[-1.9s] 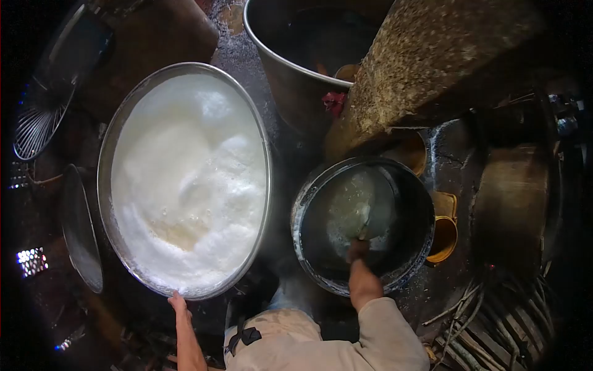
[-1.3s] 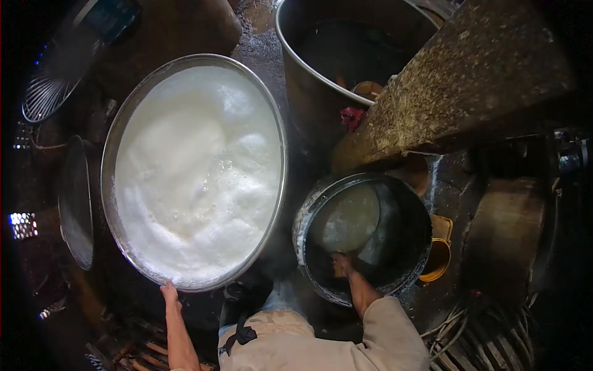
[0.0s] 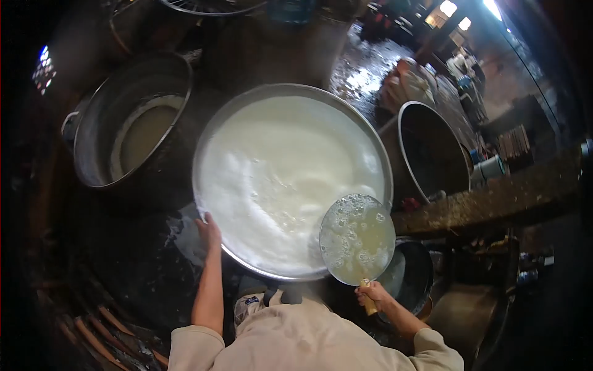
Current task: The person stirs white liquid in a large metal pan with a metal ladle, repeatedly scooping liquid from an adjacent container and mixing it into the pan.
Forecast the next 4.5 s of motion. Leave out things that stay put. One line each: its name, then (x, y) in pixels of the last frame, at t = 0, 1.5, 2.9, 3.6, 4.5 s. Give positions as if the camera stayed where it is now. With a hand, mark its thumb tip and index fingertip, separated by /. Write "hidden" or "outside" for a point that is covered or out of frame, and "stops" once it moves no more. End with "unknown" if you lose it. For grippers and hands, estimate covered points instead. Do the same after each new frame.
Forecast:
metal ladle with wooden handle: (357, 241) (329, 202) (233, 147) (288, 228) (352, 190)
left hand: (205, 213)/(200, 221) (204, 210)/(202, 217) (208, 209)/(200, 200) stops
right hand: (357, 290)/(359, 291) (331, 243)/(333, 243) (257, 159)/(262, 154) (308, 239)/(315, 240) (376, 220)/(379, 215)

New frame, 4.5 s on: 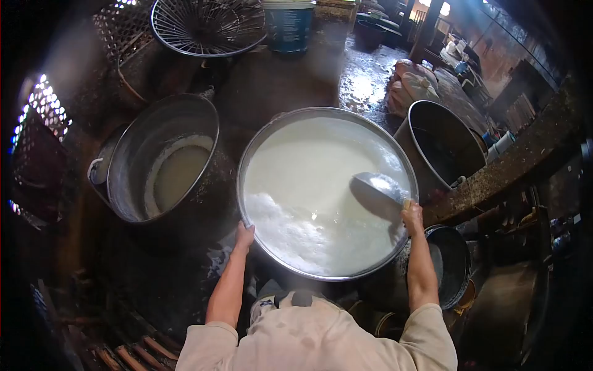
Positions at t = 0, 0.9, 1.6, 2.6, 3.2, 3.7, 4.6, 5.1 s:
metal ladle with wooden handle: (381, 189) (285, 215) (269, 159) (353, 238) (380, 190) (329, 214) (266, 158) (285, 189)
right hand: (406, 211)/(408, 206) (310, 242)/(313, 238) (295, 171)/(299, 165) (386, 253)/(388, 243) (402, 213)/(406, 206) (351, 237)/(355, 230) (298, 182)/(304, 168) (310, 197)/(314, 195)

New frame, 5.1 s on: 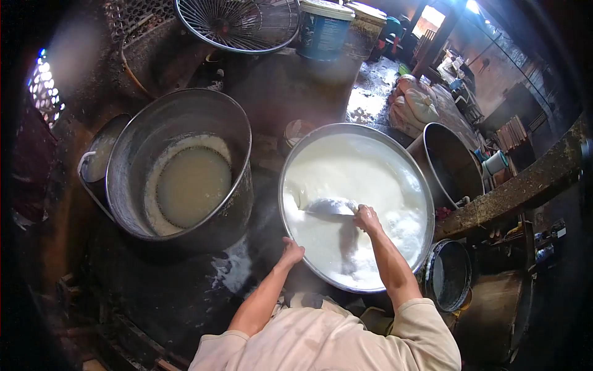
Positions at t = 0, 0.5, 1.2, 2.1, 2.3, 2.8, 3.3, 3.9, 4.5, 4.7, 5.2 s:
metal ladle with wooden handle: (331, 208) (370, 250) (422, 211) (341, 237) (329, 233) (324, 174) (340, 225) (390, 258) (410, 212) (390, 222) (348, 243)
right hand: (357, 217)/(359, 214) (390, 259)/(392, 256) (439, 235)/(442, 227) (364, 263)/(366, 256) (357, 264)/(359, 254) (353, 196)/(358, 186) (363, 235)/(367, 233) (421, 269)/(420, 263) (426, 235)/(429, 228) (410, 242)/(412, 237) (372, 266)/(373, 259)

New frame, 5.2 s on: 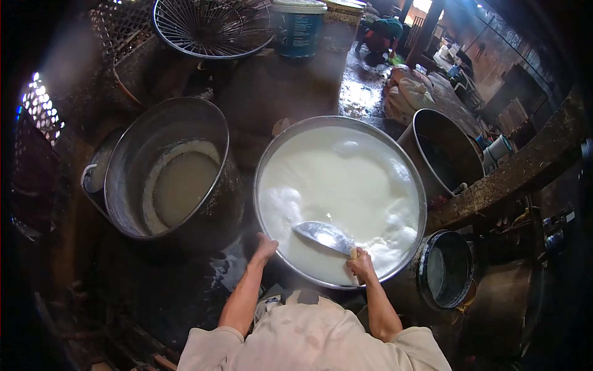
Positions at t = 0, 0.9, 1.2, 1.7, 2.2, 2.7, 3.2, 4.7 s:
metal ladle with wooden handle: (325, 237) (301, 177) (316, 209) (354, 247) (400, 227) (371, 213) (325, 232) (343, 235)
right hand: (351, 261)/(353, 254) (331, 192)/(333, 185) (343, 217)/(346, 216) (375, 256)/(379, 253) (431, 254)/(431, 238) (394, 235)/(396, 231) (348, 258)/(349, 252) (363, 243)/(367, 241)

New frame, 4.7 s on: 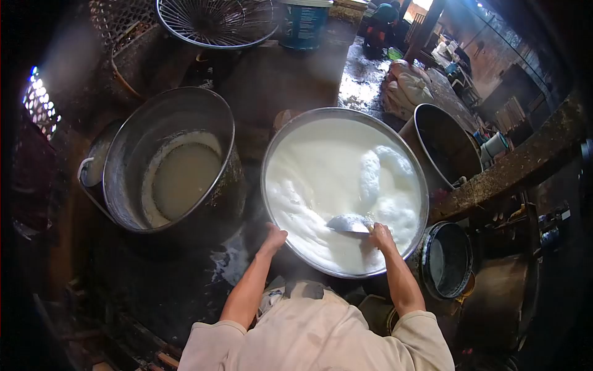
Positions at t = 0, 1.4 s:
metal ladle with wooden handle: (350, 224) (357, 214)

